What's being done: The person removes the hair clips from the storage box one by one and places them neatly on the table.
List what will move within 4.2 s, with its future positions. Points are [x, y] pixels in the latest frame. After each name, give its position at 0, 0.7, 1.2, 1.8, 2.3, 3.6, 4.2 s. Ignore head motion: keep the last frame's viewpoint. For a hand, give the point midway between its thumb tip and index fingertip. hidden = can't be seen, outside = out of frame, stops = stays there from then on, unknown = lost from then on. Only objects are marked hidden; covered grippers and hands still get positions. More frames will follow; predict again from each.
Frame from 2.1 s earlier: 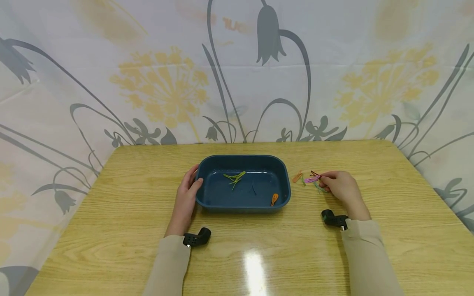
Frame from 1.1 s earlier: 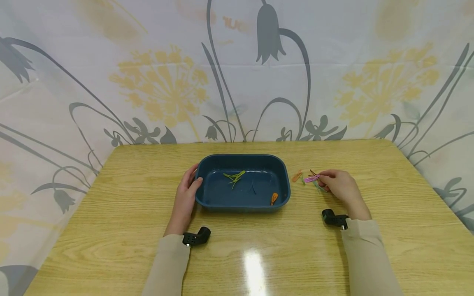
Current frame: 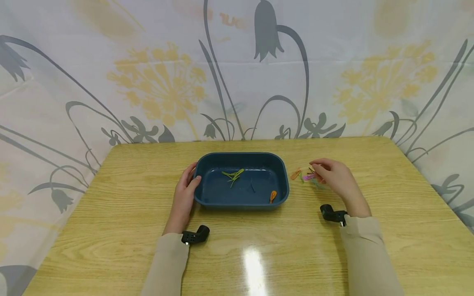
orange hair clip: [273, 196] [273, 196] [273, 196] [273, 196] hidden hidden [260, 198]
right hand: [312, 163] [294, 166] [281, 172] [270, 187] [266, 197] [269, 202] [267, 197]

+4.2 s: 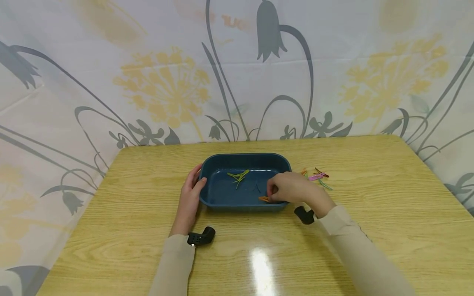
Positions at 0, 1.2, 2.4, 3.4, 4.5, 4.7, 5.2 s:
orange hair clip: [265, 199] [265, 187] [286, 170] [301, 164] [323, 161] [326, 164] [329, 167]
right hand: [272, 198] [268, 187] [286, 169] [301, 166] [324, 161] [327, 163] [331, 167]

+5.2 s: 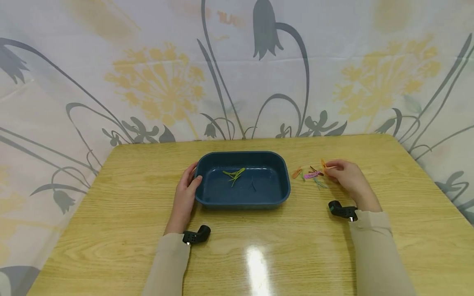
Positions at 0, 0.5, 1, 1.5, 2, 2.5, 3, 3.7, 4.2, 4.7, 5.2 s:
right hand: [325, 166] [326, 167] [325, 168] [325, 169] [327, 168] [328, 164] [326, 157] [309, 154] [292, 154] [273, 164] [262, 176]

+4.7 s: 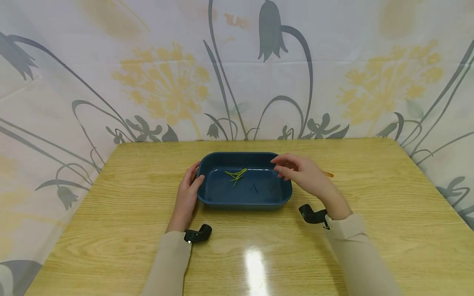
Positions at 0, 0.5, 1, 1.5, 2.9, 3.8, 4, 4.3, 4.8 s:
blue hair clip: [255, 187] [255, 187] [255, 187] [255, 187] hidden [249, 179] [248, 176] [249, 174] [254, 171]
right hand: [276, 165] [264, 176] [254, 174] [252, 167] [255, 183] [254, 179] [253, 176] [254, 174] [261, 170]

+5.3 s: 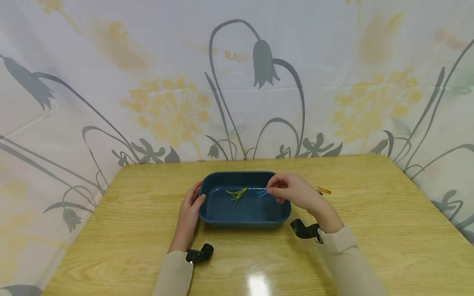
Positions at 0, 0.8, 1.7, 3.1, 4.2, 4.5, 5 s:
blue hair clip: [264, 193] [266, 195] [279, 190] [296, 183] stops
right hand: [268, 190] [272, 192] [283, 184] [299, 177] [300, 178] stops

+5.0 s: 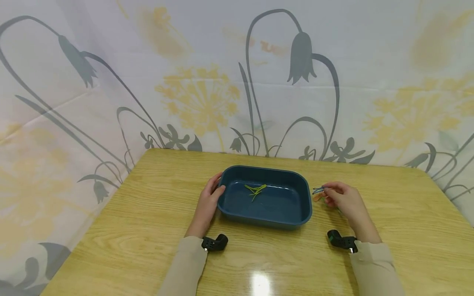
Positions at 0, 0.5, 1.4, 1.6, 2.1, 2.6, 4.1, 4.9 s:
blue hair clip: [318, 191] [316, 197] [321, 204] [321, 204] [321, 203] [321, 203] hidden hidden
right hand: [325, 186] [321, 191] [327, 200] [327, 198] [326, 187] [320, 182] [293, 183] [283, 183]

